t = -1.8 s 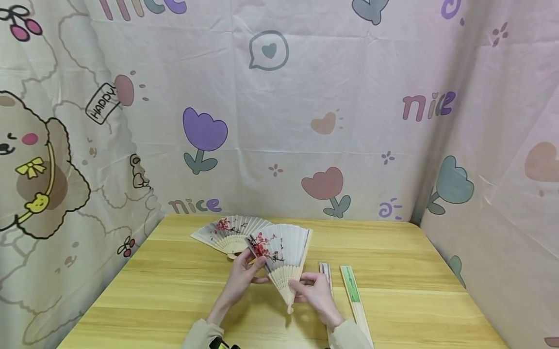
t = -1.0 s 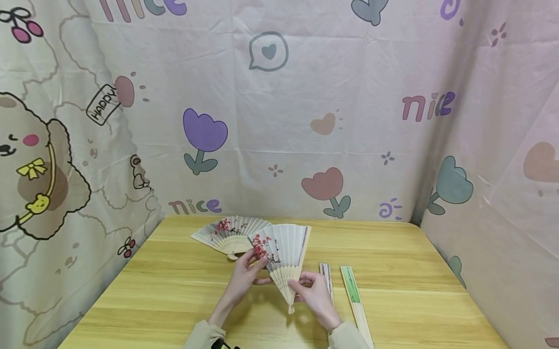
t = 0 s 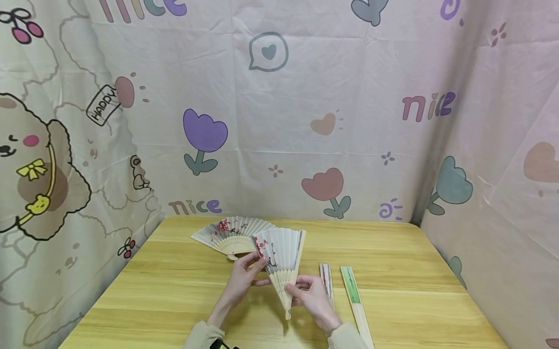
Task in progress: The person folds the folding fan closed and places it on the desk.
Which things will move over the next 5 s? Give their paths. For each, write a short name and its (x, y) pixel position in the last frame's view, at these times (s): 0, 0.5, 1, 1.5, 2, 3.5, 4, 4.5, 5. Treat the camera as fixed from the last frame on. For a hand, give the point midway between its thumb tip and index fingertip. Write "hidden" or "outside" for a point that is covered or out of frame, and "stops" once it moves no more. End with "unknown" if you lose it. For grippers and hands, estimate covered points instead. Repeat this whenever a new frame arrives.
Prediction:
white folding fan with red blossoms: (282, 265) (281, 267) (280, 269) (281, 270) (281, 269) (279, 270) (280, 271) (278, 274) (277, 277)
right hand: (279, 289) (278, 292) (276, 294) (277, 295) (276, 295) (275, 295) (274, 297) (275, 305) (276, 308)

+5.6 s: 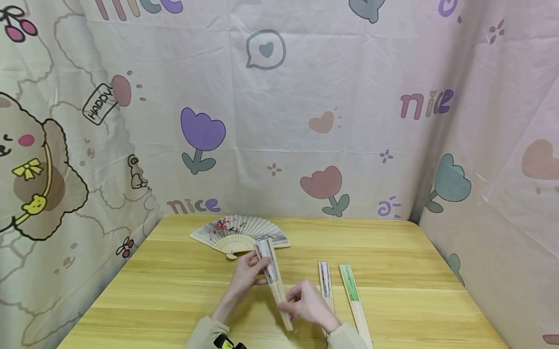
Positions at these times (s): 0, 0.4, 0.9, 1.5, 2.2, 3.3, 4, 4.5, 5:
white folding fan with red blossoms: (274, 280) (274, 280) (275, 282) (276, 282) (280, 285) (296, 290) (295, 294) stops
left hand: (264, 259) (264, 260) (265, 262) (265, 263) (272, 266) (291, 266) (292, 273) (290, 276) (292, 277)
right hand: (275, 313) (275, 314) (274, 314) (275, 315) (278, 313) (299, 310) stops

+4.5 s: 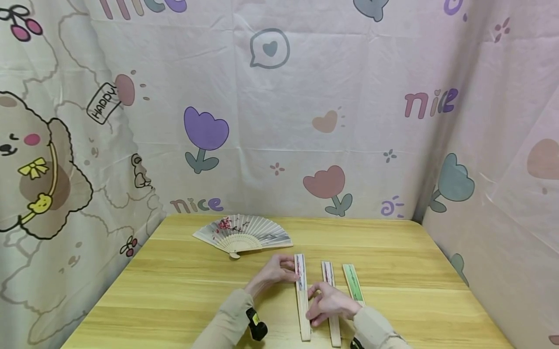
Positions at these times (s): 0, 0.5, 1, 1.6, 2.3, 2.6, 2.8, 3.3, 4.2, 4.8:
white folding fan with red blossoms: (302, 295) (304, 296) (305, 298) (304, 297) (315, 292) stops
left hand: (293, 275) (295, 276) (292, 278) (291, 277) (283, 268) (276, 264) (267, 261) (236, 250) (205, 247) (206, 249)
right hand: (303, 313) (303, 312) (303, 312) (303, 311) (300, 295) (297, 284) (295, 277) (284, 264) (254, 254) (252, 250)

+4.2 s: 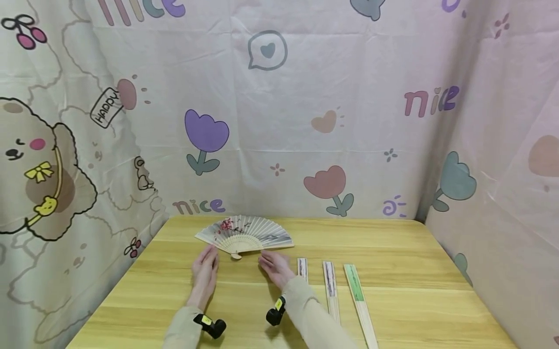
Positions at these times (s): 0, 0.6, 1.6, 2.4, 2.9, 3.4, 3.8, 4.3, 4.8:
folding fan with blossoms and gray landscape: (243, 235) (243, 235) (245, 232) (239, 227) (241, 223) (254, 221) (263, 221) (278, 224) (282, 228)
left hand: (206, 248) (208, 250) (205, 251) (208, 244) (212, 245) (225, 245) (232, 244) (238, 248) (241, 247)
right hand: (254, 254) (253, 251) (251, 247) (253, 248) (259, 249) (264, 248) (278, 250) (293, 252) (296, 255)

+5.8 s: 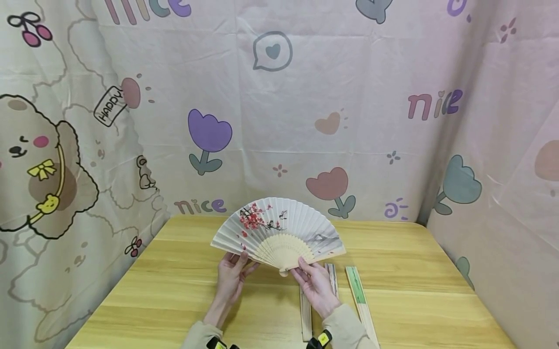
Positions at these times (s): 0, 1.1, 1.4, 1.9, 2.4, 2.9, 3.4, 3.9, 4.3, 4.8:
folding fan with blossoms and gray landscape: (280, 231) (282, 237) (280, 238) (280, 242) (278, 240) (278, 243) (278, 245) (279, 246) stops

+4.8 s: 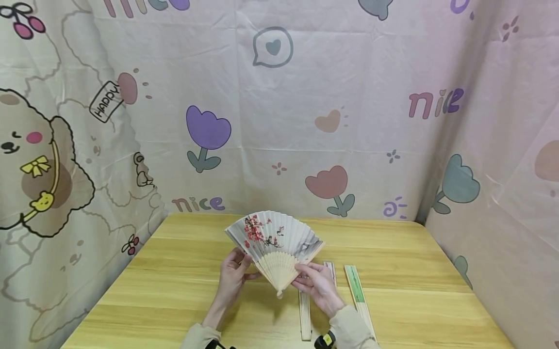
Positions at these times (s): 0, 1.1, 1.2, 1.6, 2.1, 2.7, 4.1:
folding fan with blossoms and gray landscape: (276, 249) (278, 250) (278, 252) (278, 253) (279, 254) (276, 256) (279, 260)

